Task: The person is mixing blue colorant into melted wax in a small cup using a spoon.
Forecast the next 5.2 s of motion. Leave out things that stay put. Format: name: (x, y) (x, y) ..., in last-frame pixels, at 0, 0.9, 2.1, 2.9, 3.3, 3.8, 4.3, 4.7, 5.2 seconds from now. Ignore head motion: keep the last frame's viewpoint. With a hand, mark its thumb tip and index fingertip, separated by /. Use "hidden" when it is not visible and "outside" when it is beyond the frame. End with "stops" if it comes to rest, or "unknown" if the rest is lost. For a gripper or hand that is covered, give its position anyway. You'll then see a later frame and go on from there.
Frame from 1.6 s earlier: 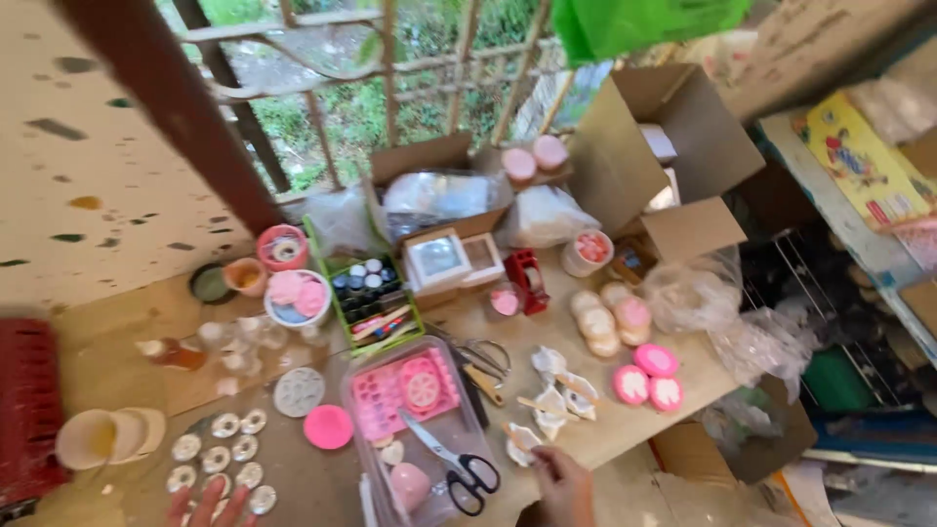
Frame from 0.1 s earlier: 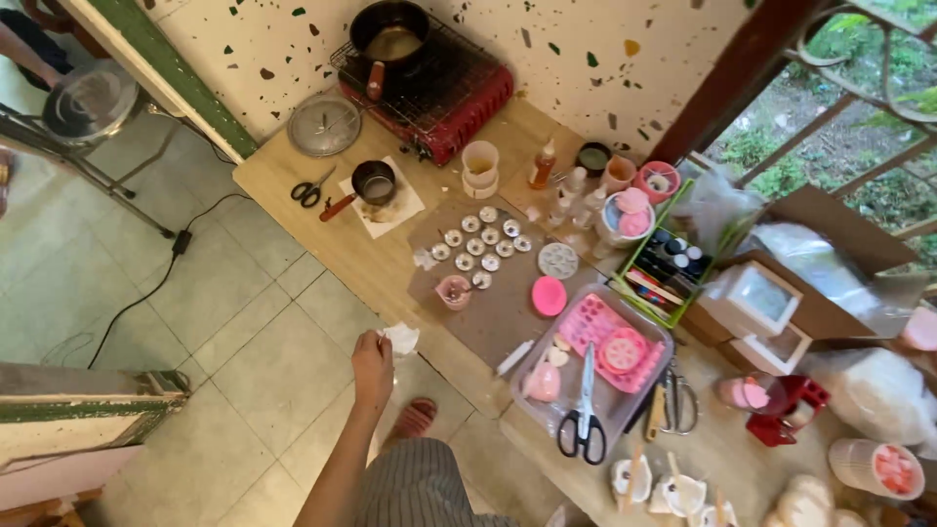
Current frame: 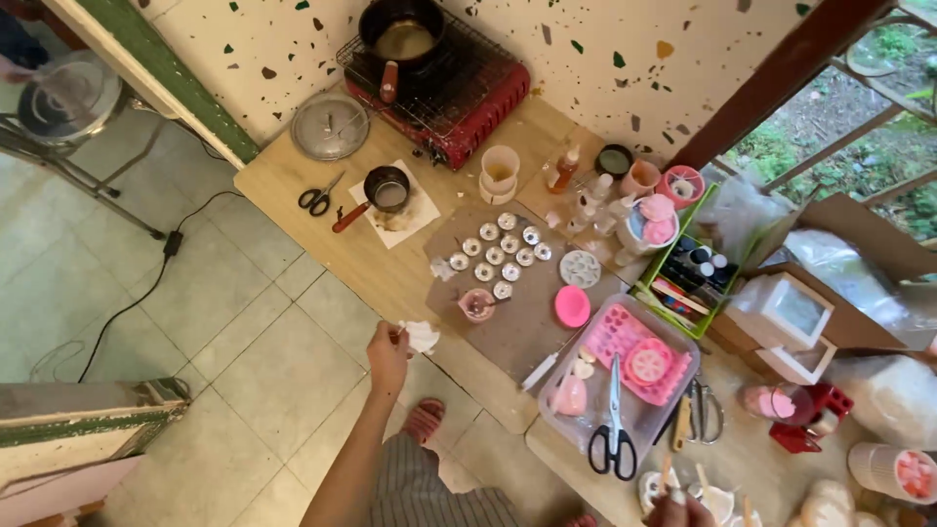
small pink plastic cup: (476, 305) (472, 366) (475, 366) (459, 374) (461, 377) (458, 385) (470, 388) (473, 391) (472, 397)
small metal spoon: (492, 303) (492, 303) (501, 361) (449, 383) (448, 392) (462, 396) (473, 406) stops
crumpled white tissue: (420, 337) (464, 376) (465, 375) (475, 408) stops
left hand: (405, 332)/(400, 334) (459, 388)/(454, 367) (462, 384)/(460, 367) (474, 391)/(463, 348) (473, 392)/(463, 350) (482, 402)/(464, 348) (482, 399)/(471, 357) stops
right hand: (655, 486)/(657, 480) (492, 394)/(497, 355) (520, 388)/(531, 351) (486, 385)/(484, 372) (486, 390)/(483, 378) (494, 393)/(493, 384) (495, 399)/(491, 387) stops

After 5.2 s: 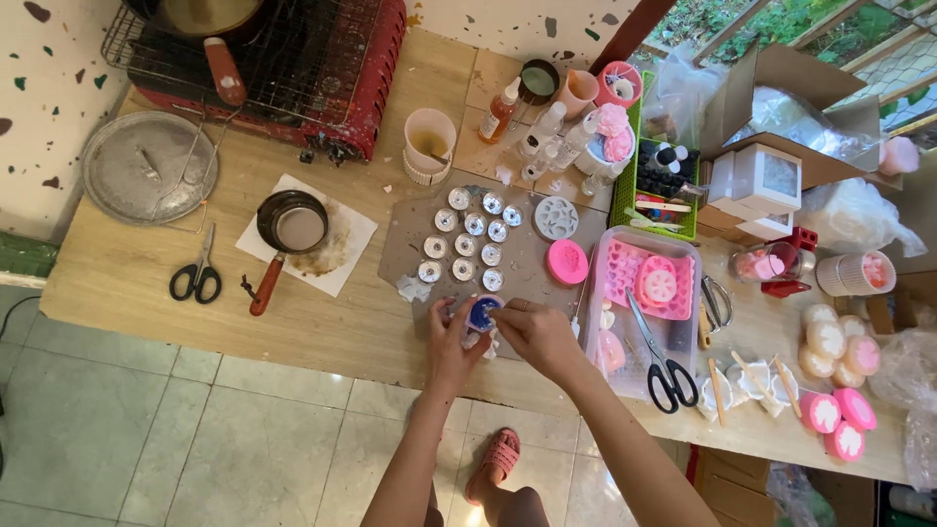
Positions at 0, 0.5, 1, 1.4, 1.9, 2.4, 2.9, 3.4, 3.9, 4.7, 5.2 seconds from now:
small metal spoon: (490, 312) (488, 321) hidden hidden hidden (492, 325) (500, 327) (490, 323) (490, 328) (496, 331) (521, 333)
left hand: (489, 336)/(473, 299) (485, 338)/(471, 301) (483, 342)/(469, 305) (484, 343)/(466, 305) (483, 344)/(467, 317) (484, 344)/(466, 314) stops
right hand: (501, 327)/(496, 319) (494, 328)/(489, 320) (492, 330)/(485, 323) (491, 333)/(486, 327) (491, 334)/(487, 329) (494, 331)/(494, 327) (508, 323)/(509, 313) (495, 325)/(495, 319) (493, 333)/(493, 331) (503, 339)/(501, 334) (546, 360)/(538, 345)

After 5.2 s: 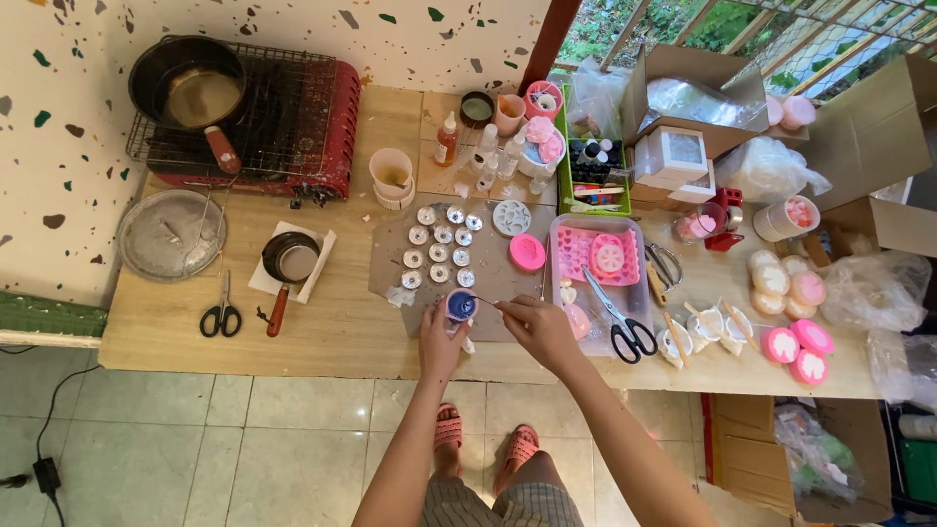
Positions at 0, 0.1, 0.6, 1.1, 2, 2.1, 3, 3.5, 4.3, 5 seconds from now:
small metal spoon: (483, 299) (486, 298) (503, 311) (503, 331) hidden hidden (466, 304) (464, 307) hidden hidden
right hand: (506, 317)/(499, 306) (510, 318)/(503, 307) (531, 334)/(525, 320) (534, 354)/(522, 357) (464, 314)/(466, 312) stops

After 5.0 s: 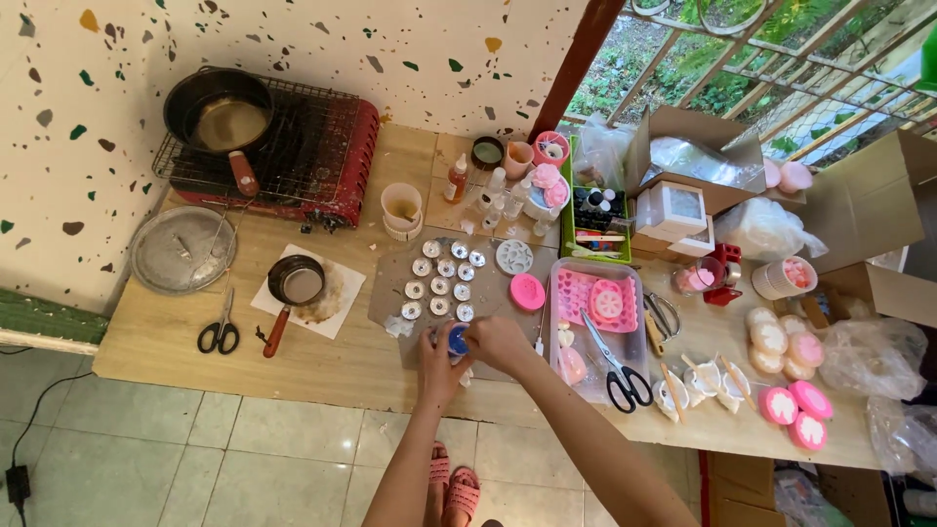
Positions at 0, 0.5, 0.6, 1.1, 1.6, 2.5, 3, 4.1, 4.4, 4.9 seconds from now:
left hand: (472, 354)/(452, 319) (472, 354)/(451, 320) (471, 356)/(450, 321) (459, 358)/(445, 323) (452, 358)/(447, 319) stops

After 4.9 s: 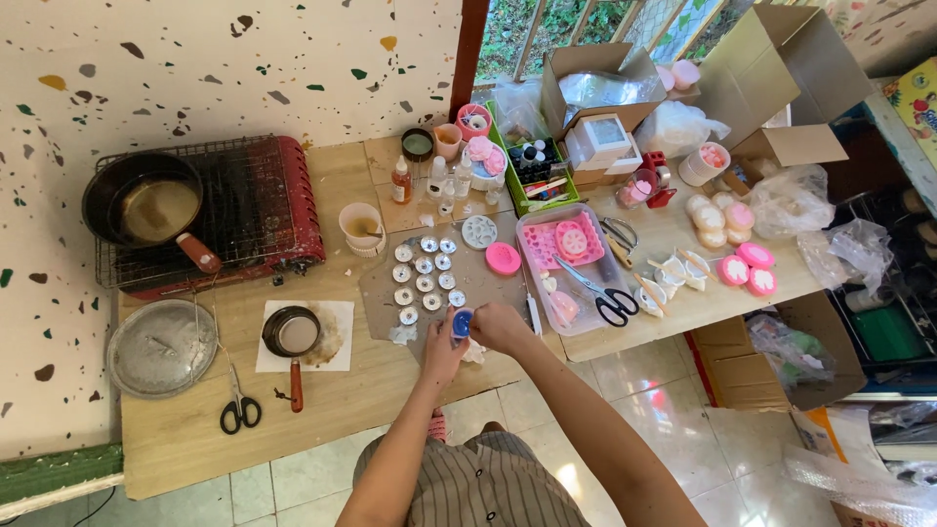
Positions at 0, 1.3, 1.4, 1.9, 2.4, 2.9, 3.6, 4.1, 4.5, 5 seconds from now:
left hand: (467, 340)/(449, 304) (465, 341)/(447, 303) (466, 341)/(447, 303) (466, 340)/(449, 304) (466, 342)/(448, 305) (466, 341)/(449, 305) (466, 342)/(450, 305) (466, 345)/(446, 306) (465, 353)/(442, 307) (458, 361)/(439, 329)
right hand: (470, 326)/(476, 328) (466, 328)/(470, 328) (465, 328)/(469, 328) (467, 327)/(472, 328) (468, 327)/(474, 328) (469, 324)/(471, 324) (466, 324)/(474, 325) (491, 316)/(489, 315) (498, 318)/(496, 315) (496, 330)/(492, 319)

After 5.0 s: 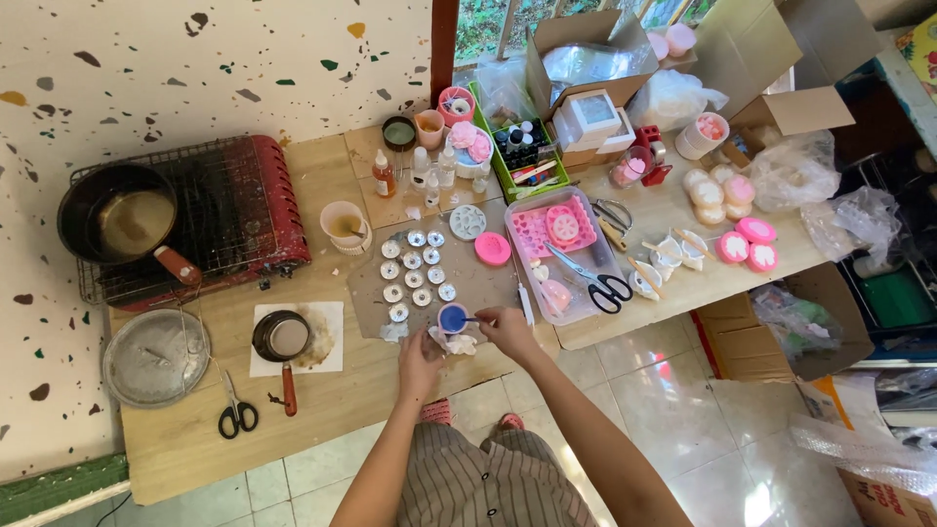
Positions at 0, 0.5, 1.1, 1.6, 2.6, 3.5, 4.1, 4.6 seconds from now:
small pink plastic cup: (452, 318) (452, 318) (452, 318) (440, 312) (428, 307) stops
left hand: (445, 357)/(425, 325) (440, 360)/(427, 334) (441, 385)/(435, 367) (451, 336)/(435, 303) (446, 328)/(436, 295) stops
right hand: (481, 326)/(477, 314) (487, 331)/(481, 320) (480, 337)/(475, 326) (456, 319)/(458, 317) (445, 319)/(450, 316) stops

